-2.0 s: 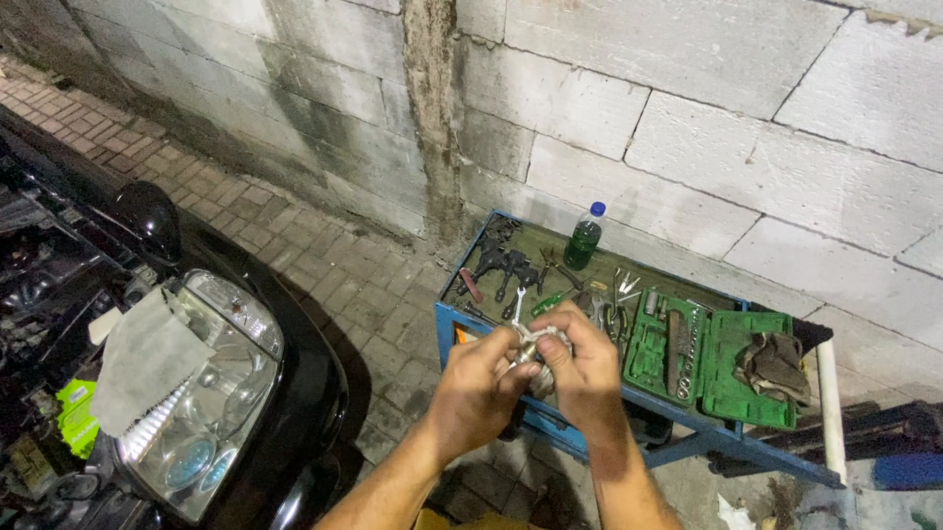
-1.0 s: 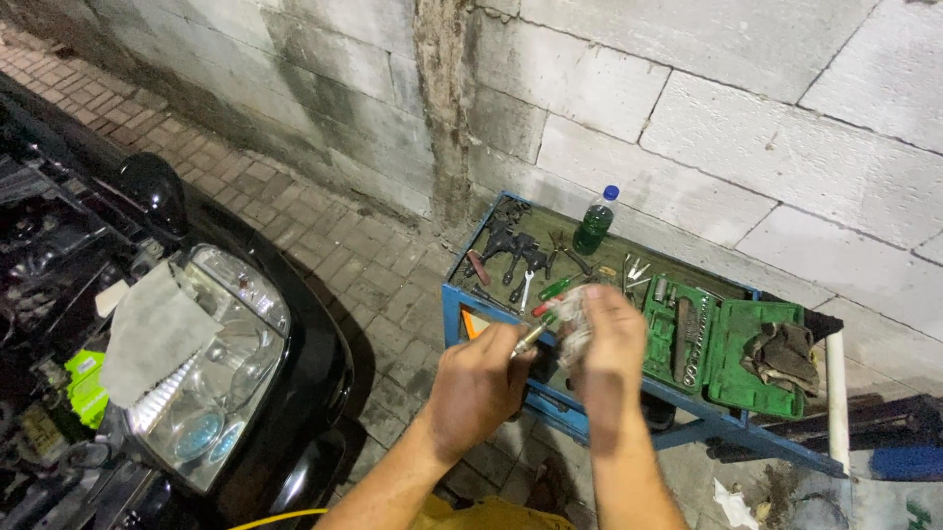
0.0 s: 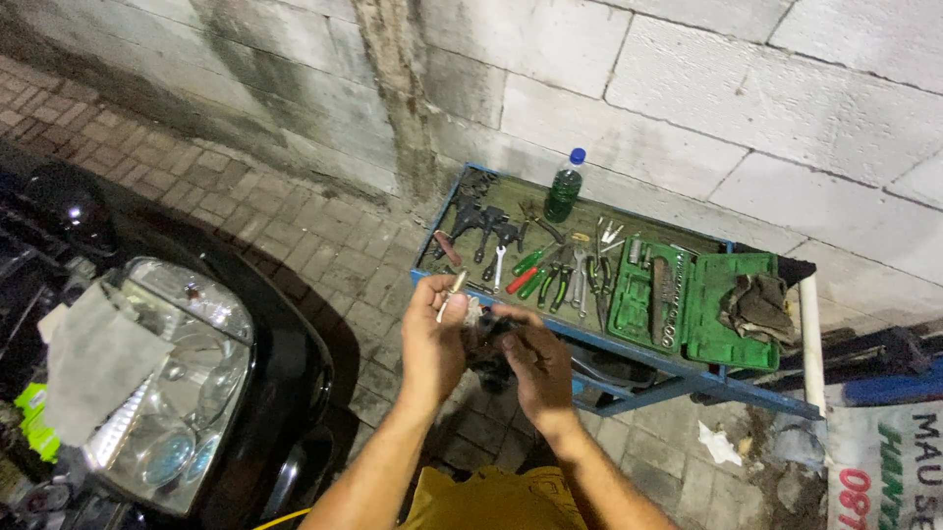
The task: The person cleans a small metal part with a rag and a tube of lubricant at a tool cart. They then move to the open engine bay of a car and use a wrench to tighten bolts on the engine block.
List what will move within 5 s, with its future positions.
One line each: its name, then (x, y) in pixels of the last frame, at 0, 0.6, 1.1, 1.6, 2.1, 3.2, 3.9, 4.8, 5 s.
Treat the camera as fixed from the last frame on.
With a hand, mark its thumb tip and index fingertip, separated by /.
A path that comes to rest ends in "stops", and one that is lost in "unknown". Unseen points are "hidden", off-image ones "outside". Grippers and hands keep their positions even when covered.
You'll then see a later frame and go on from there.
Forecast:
spark plug: (451, 294) (552, 220) (557, 189) (555, 213) (607, 213) (554, 156) (544, 164) (582, 159) (580, 159)
small dirty rag: (474, 321) hidden hidden (576, 233) (619, 246) (558, 194) (554, 210) (581, 196) (587, 192)
wire brush: (660, 299) (660, 299) (660, 299) (660, 299) (660, 299) (647, 156) (577, 188) (612, 172) (623, 166)
left hand: (462, 292)/(462, 284) (541, 231)/(549, 212) (550, 193)/(556, 173) (560, 219)/(555, 202) (603, 212)/(606, 207) (545, 155)/(557, 157) (531, 164)/(541, 164) (589, 152)/(588, 158) (573, 152)/(574, 160)
right hand: (510, 335)/(499, 309) (571, 218)/(568, 201) (566, 190)/(560, 179) (592, 209)/(589, 184) (745, 286)/(756, 286) (676, 129)/(644, 138) (588, 130)/(584, 157) (670, 121)/(639, 137) (717, 113)/(642, 135)

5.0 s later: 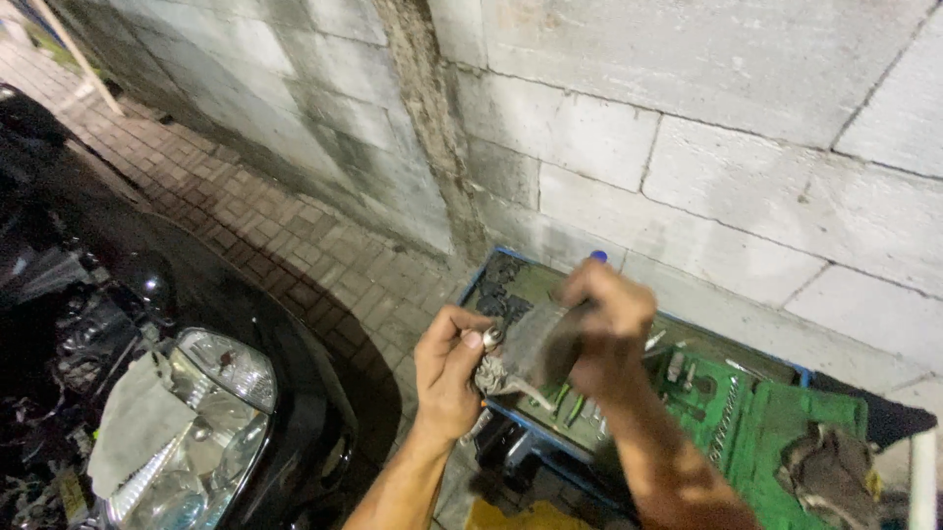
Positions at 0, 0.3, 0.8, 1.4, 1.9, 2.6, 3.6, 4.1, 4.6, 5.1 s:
spark plug: (491, 337) (487, 344) (482, 361) (481, 368) (486, 371) (482, 365) (474, 364) (442, 354) (499, 357) (526, 350)
small dirty rag: (494, 377) (481, 383) (487, 382) hidden hidden (501, 366) (471, 373) (458, 376) (517, 378) (547, 397)
wire brush: (548, 344) (523, 381) (549, 348) (498, 436) (551, 374) (552, 338) (522, 351) (655, 336) (720, 396) (705, 430)
left hand: (477, 333)/(490, 334) (468, 339)/(487, 335) (467, 350)/(482, 350) (472, 361)/(483, 359) (473, 362)/(487, 357) (469, 353)/(484, 351) (463, 352)/(476, 352) (428, 344)/(443, 345) (490, 347)/(499, 346) (520, 354)/(528, 354)
right hand: (603, 338)/(570, 312) (527, 346)/(552, 338) (562, 327)/(581, 321) (533, 475)/(541, 377) (527, 343)/(564, 340) (551, 328)/(597, 320) (546, 341)/(552, 315) (679, 314)/(665, 342) (712, 436)/(731, 416) (568, 443)/(554, 382)

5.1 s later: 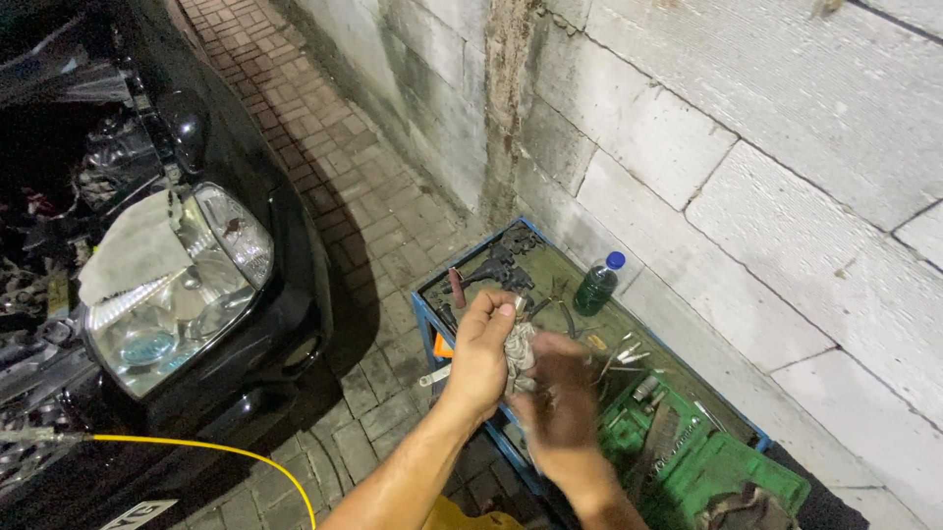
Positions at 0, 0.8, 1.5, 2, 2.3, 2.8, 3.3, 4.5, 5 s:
spark plug: (517, 305) (420, 355) (379, 353) (351, 352) (359, 358) (359, 353) (359, 349) (539, 384) (569, 384)
small dirty rag: (520, 353) (469, 342) (376, 364) (425, 332) (403, 335) (350, 335) (402, 359) (617, 431) (617, 431)
left hand: (511, 306)/(517, 310) (414, 364)/(427, 388) (379, 358)/(385, 389) (354, 347)/(385, 334) (373, 364)/(390, 348) (350, 333)/(366, 324) (353, 334)/(373, 333) (528, 363)/(537, 356) (553, 373)/(558, 377)
right hand: (525, 399)/(532, 344) (487, 299)/(475, 311) (371, 359)/(378, 365) (464, 322)/(445, 328) (401, 335)/(421, 321) (332, 343)/(356, 325) (383, 357)/(411, 330) (607, 417)/(613, 405) (583, 389)/(575, 383)

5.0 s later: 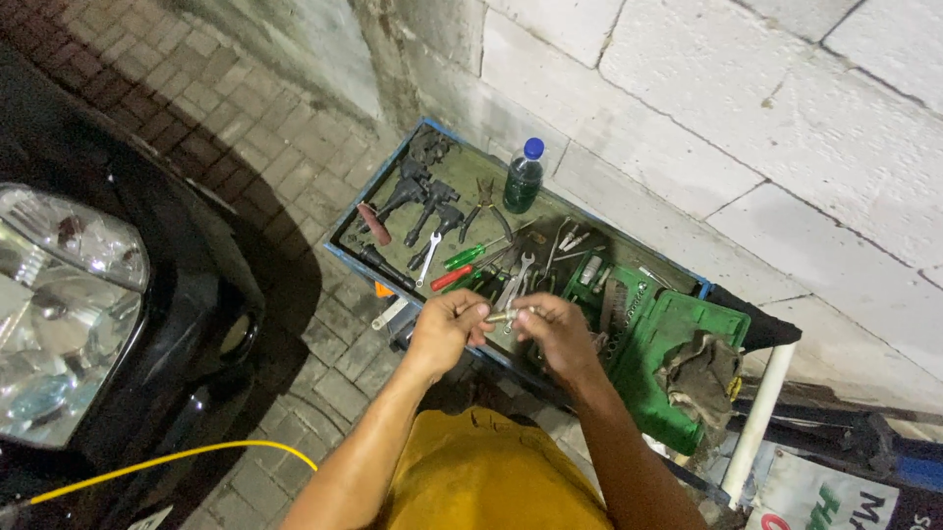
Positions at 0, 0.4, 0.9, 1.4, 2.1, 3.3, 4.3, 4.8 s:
spark plug: (502, 315) (497, 278) (471, 272) (478, 274) (567, 235) stops
small dirty rag: (566, 339) (566, 339) (566, 339) (566, 339) (566, 339) (566, 339) (566, 339) (541, 323)
left hand: (485, 305)/(491, 307) (482, 287)/(485, 272) (460, 264)/(466, 252) (462, 279)/(468, 265) (393, 351)/(401, 338) (418, 334)/(424, 321) (374, 328)/(409, 304) (439, 296)/(467, 301)
right hand: (520, 312)/(513, 304) (513, 282)/(513, 275) (471, 290)/(473, 282) (485, 279)/(482, 274) (564, 230)/(573, 241) (548, 278)/(548, 277) (453, 336)/(461, 295) (547, 322)/(547, 311)

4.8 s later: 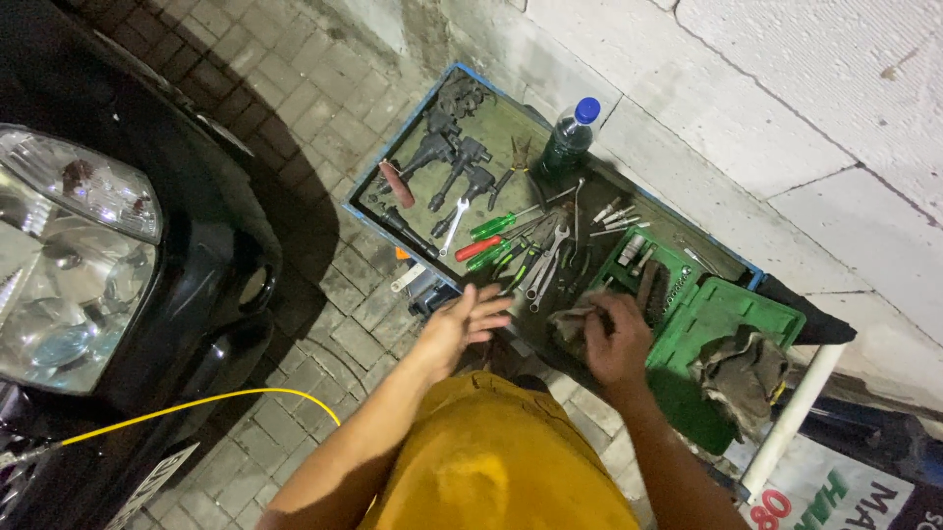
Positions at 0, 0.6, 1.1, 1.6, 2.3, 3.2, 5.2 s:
small dirty rag: (579, 319) (500, 306) (578, 330) (560, 330) (560, 330) (560, 330) hidden
wire brush: (650, 289) (650, 289) (650, 289) (665, 301) (597, 284) (654, 287) hidden
left hand: (467, 280)/(496, 283) (522, 348)/(517, 336) (431, 250)/(437, 238) (405, 236)/(408, 233) (411, 239)/(403, 224) (472, 277)/(474, 264) (552, 303)/(576, 298)
right hand: (583, 312)/(583, 300) (560, 269)/(532, 267) (605, 297)/(625, 295) (639, 326)/(664, 326) (601, 332)/(614, 310) (660, 321)/(672, 318) (587, 252)/(576, 233)

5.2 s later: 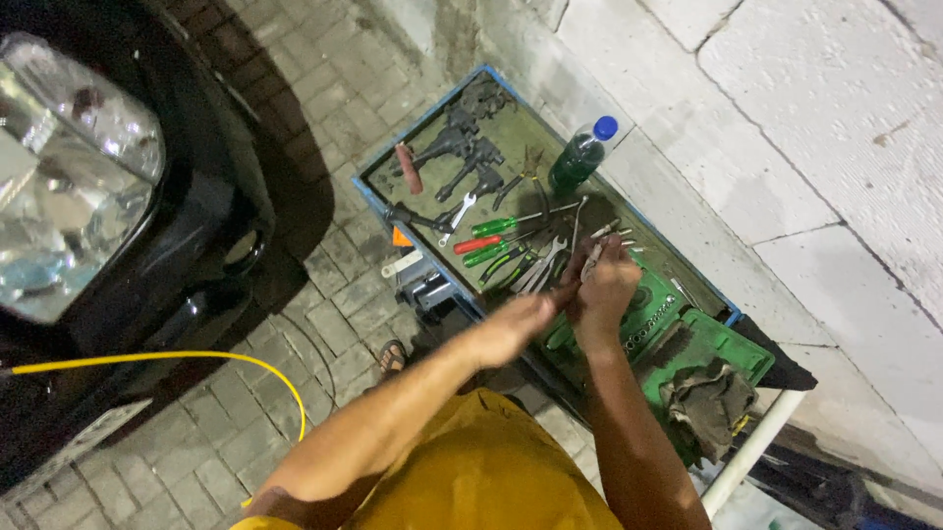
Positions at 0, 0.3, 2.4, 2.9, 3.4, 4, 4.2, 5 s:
left hand: (549, 304)/(571, 305) (458, 229)/(500, 278) outside outside outside outside outside outside
right hand: (590, 260)/(580, 243) (487, 297)/(483, 259) outside outside outside outside outside outside

